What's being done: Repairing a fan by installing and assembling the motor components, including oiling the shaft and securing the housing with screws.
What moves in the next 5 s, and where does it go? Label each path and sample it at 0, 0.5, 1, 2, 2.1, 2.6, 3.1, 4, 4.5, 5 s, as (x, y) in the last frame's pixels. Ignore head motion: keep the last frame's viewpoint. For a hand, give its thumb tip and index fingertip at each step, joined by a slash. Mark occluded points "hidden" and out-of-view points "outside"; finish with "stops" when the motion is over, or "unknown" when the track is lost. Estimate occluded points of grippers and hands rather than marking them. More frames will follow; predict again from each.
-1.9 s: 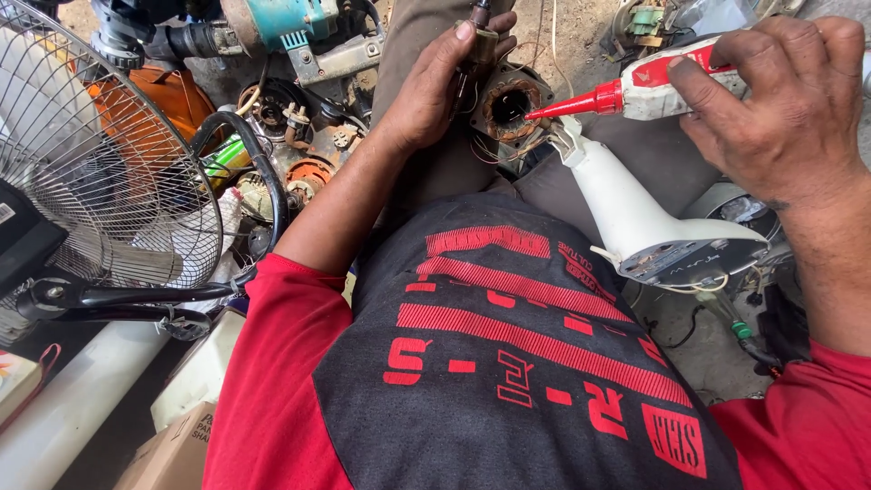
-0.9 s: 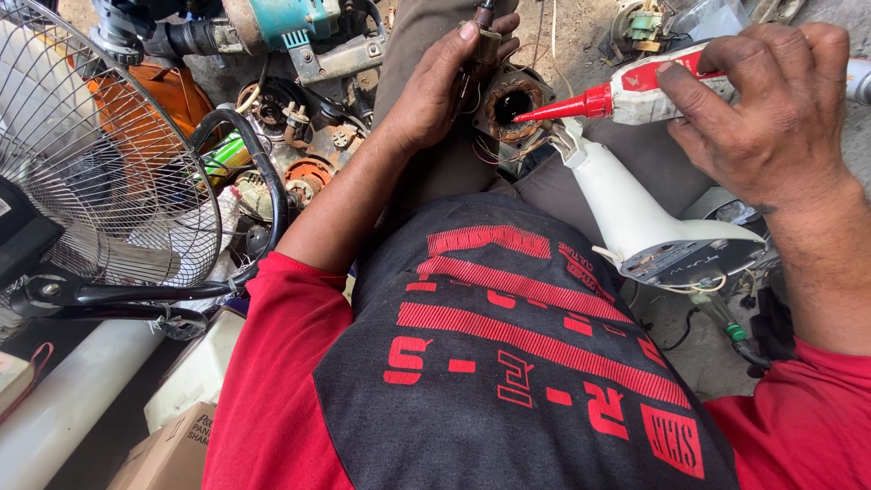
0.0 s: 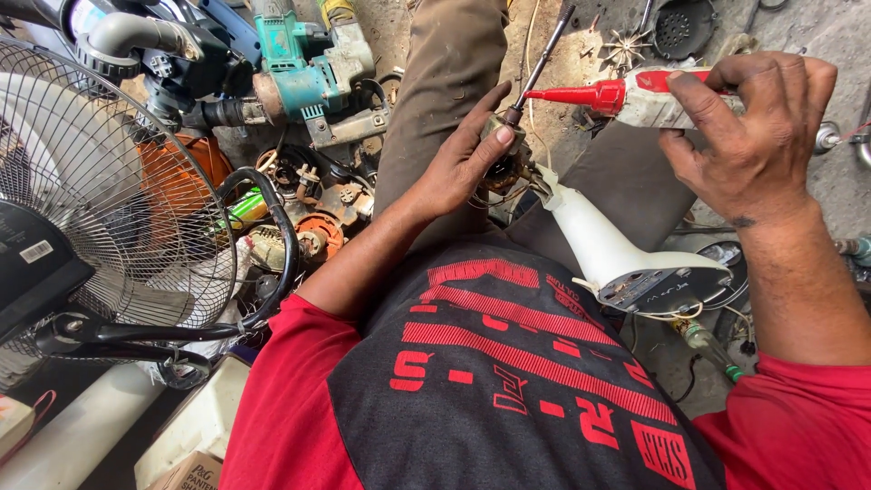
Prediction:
white oil bottle with red nozzle: (653, 98) (736, 79) (792, 165) (726, 199) (726, 199) (726, 199) (726, 199) (726, 199) (726, 199) hidden
metal rotor with shaft: (505, 133) (503, 134) (503, 113) (481, 110) (508, 119) (566, 157) (652, 172) (601, 223) (530, 174) (520, 155)
fan motor stator with copper windings: (504, 163) (502, 167) (512, 165) (492, 174) (504, 185) (538, 200) (492, 179) (505, 175) (498, 161) (503, 154)
white fan stand with dark base: (615, 261) (615, 261) (615, 261) (615, 261) (615, 261) (615, 261) (615, 261) (592, 286) (590, 275) (596, 277)
left hand: (506, 132)/(520, 124) (496, 126)/(504, 88) (495, 124)/(513, 99) (469, 154)/(500, 124) (501, 148)/(528, 104) (553, 175)/(576, 138) (497, 175)/(463, 155) (499, 141)/(495, 149) (488, 130)/(499, 130) (488, 125)/(503, 130)
right hand: (684, 117)/(677, 82) (721, 102)/(767, 66) (779, 163)/(782, 153) (755, 206)/(766, 213) (807, 186)/(776, 184) (541, 193)/(593, 138) (643, 196)/(679, 155) (615, 240)/(614, 205) (556, 199)/(543, 170) (550, 178)/(528, 157)

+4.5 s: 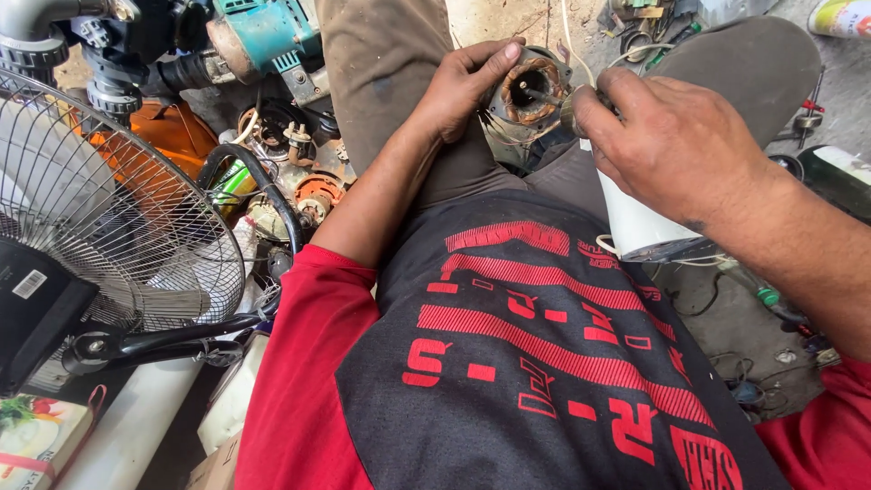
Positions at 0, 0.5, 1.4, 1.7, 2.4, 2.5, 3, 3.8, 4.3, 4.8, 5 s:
metal rotor with shaft: (578, 112) (565, 86) (549, 84) (548, 81) (554, 85) (551, 85) (546, 88) (541, 72) (548, 64) stops
fan motor stator with copper windings: (529, 90) (536, 81) (535, 80) (540, 77) (543, 78) (542, 78) (539, 82) (536, 72) (540, 63) stops
left hand: (517, 51)/(528, 46) (516, 45)/(534, 46) (522, 48)/(539, 44) (520, 44)/(536, 42) (525, 47)/(542, 48) (525, 47)/(542, 48) (525, 49)/(540, 43) (520, 38)/(541, 52) (528, 30)/(544, 38) stops
right hand: (612, 140)/(597, 105) (604, 114)/(577, 89) (572, 108)/(554, 74) (580, 102)/(583, 85) (577, 103)/(576, 91) (582, 106)/(580, 91) (561, 112)/(566, 102) (582, 78)/(576, 69) (587, 70)/(570, 75) (579, 66)/(573, 72) (588, 65)/(583, 78)

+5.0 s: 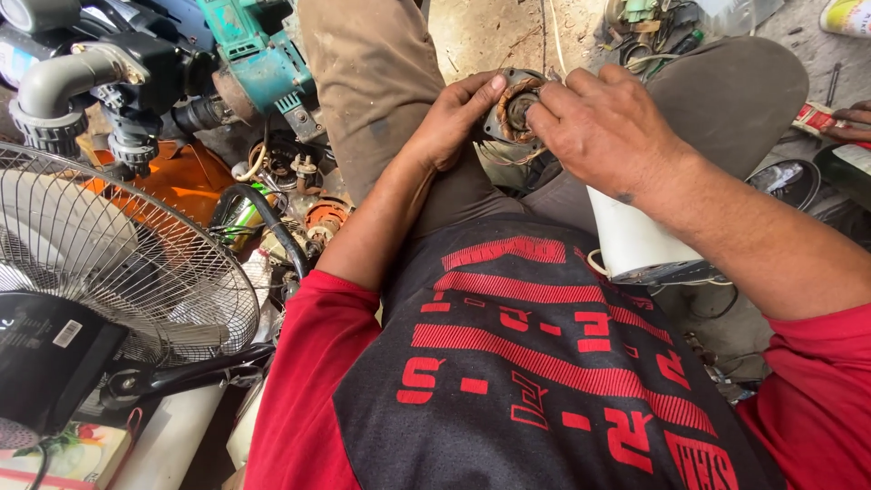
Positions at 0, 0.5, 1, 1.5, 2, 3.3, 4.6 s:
metal rotor with shaft: (523, 110) (523, 115) (531, 103) (530, 103) (520, 109) (486, 104) (512, 116)
fan motor stator with copper windings: (516, 108) (518, 112) (522, 107) (522, 106) (517, 108) (486, 104) (511, 121)
white fan stand with dark base: (636, 241) (636, 241) (628, 232) (624, 229) (626, 231) (602, 229) (641, 226)
left hand: (504, 81)/(525, 83) (505, 84)/(526, 81) (502, 74)/(497, 92) (498, 74)/(497, 93) (498, 78)/(511, 78) (470, 68)/(484, 66) (497, 82)/(517, 63)
right hand: (560, 110)/(555, 123) (559, 111)/(555, 122) (575, 110)/(565, 74) (564, 96)/(555, 77) (528, 118)/(556, 101) unknown

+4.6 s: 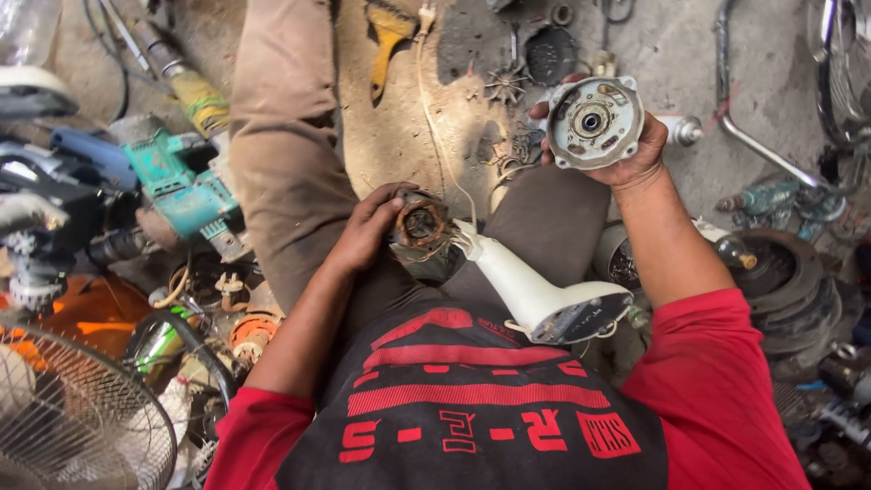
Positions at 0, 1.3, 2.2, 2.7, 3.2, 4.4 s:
metal rotor with shaft: (421, 222) (418, 222) (412, 207) (407, 210) (412, 210) (422, 213)
fan motor stator with copper windings: (421, 226) (418, 222) (412, 206) (407, 209) (412, 210) (422, 213)
white fan stand with dark base: (536, 297) (528, 285) (514, 244) (508, 242) (519, 246) (539, 266)
round metal motor end cover: (593, 122) (399, 153) (404, 143) (395, 150) (400, 149) (416, 150)
yellow-handled paintbrush: (386, 38) (386, 38) (386, 38) (386, 38) (436, 46) (435, 131)
left hand: (404, 199)/(419, 183) (404, 184)/(405, 201) (412, 165)/(382, 137) (401, 166)/(378, 145) (404, 167)/(381, 152) (416, 175)/(393, 154)
right hand: (628, 116)/(559, 93) (415, 156)/(379, 120) (401, 133)/(363, 139) unknown

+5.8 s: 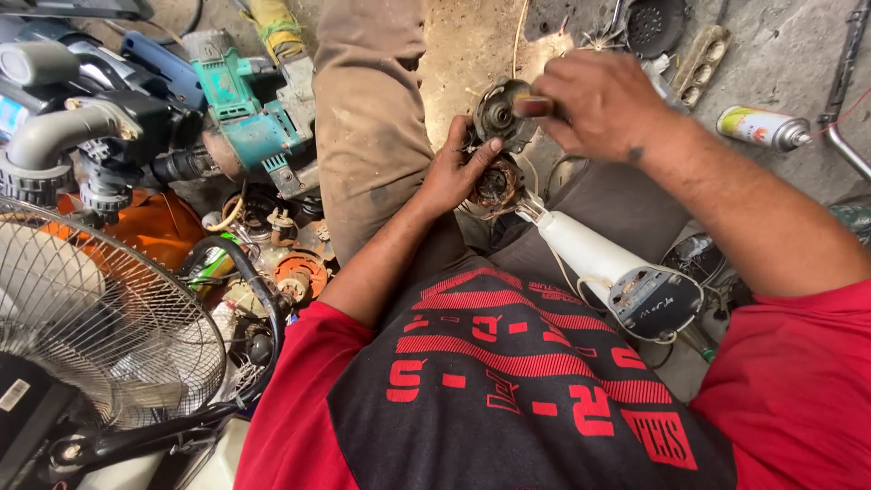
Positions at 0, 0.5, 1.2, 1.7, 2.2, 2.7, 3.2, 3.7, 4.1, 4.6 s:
white oil bottle with red nozzle: hidden hidden (697, 201) (750, 199) (719, 74) (613, 70) (610, 71) (620, 74) (617, 85) (615, 84)
metal rotor with shaft: (491, 185) (478, 176) (410, 166) (463, 173) (490, 183) stops
fan motor stator with copper windings: (491, 185) (478, 176) (411, 165) (464, 171) (490, 183) stops
white fan stand with dark base: (610, 269) (589, 277) (484, 276) (565, 275) (605, 272) (598, 263) stops
round metal motor end cover: (505, 114) (475, 102) (402, 84) (458, 95) (497, 102) stops
yellow-handled paintbrush: (531, 106) (720, 58) (625, 189) stops
left hand: (497, 143)/(484, 132) (449, 155)/(458, 130) (403, 161)/(392, 117) (447, 126)/(440, 105) (480, 133)/(467, 105) (482, 133)/(468, 101) (483, 134)/(479, 108) stops
right hand: (544, 127)/(549, 106) (700, 66)/(725, 80) (693, 174)/(688, 202) (748, 195)/(750, 203) (733, 82)/(757, 42) (634, 71)/(604, 59) (638, 72)/(602, 56) (648, 80)/(616, 60) (643, 90)/(613, 70) (646, 89)/(613, 70)

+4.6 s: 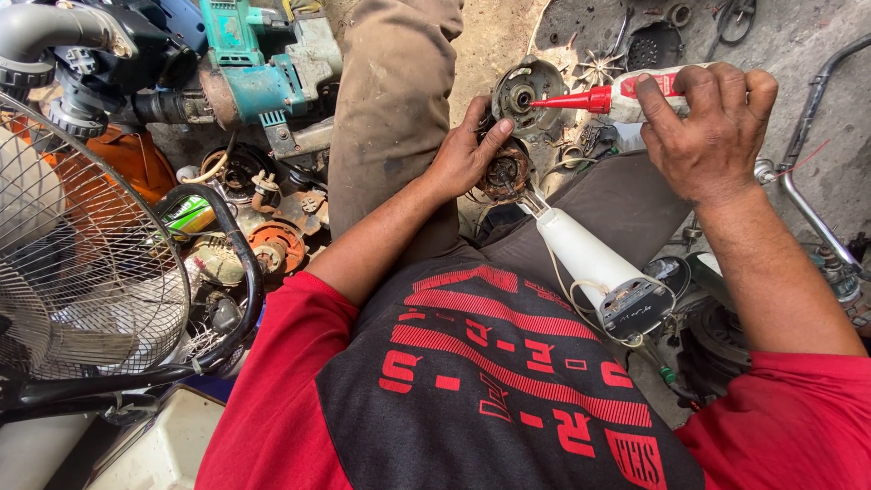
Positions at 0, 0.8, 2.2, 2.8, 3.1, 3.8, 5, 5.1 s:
white oil bottle with red nozzle: (642, 94) (629, 132) (707, 202) (663, 195) (708, 220) stops
metal rotor with shaft: (502, 170) (502, 177) (435, 149) (452, 157) (488, 168) (536, 207) (528, 205) (536, 204)
fan motor stator with copper windings: (502, 170) (502, 177) (437, 148) (453, 156) (488, 168) (534, 205) (521, 200) (528, 201)
white fan stand with dark base: (596, 269) (591, 268) (512, 258) (530, 254) (561, 265) (617, 301) (615, 290) (622, 292)
round metal motor end cover: (527, 98) (527, 103) (445, 70) (467, 79) (507, 94) (602, 126) (695, 205) (690, 218)
left hand: (508, 124)/(500, 101) (505, 127)/(503, 104) (417, 128)/(418, 92) (449, 116)/(418, 88) (487, 129)/(463, 110) (558, 194)/(550, 117) (521, 181)/(521, 157) (526, 189)/(528, 159)
right hand: (669, 104)/(643, 79) (636, 140)/(630, 109) (705, 198)/(716, 205) (648, 194)/(665, 203) (757, 186)/(738, 179) (626, 124)/(592, 78) (757, 230)/(704, 163) (749, 244)/(694, 170)

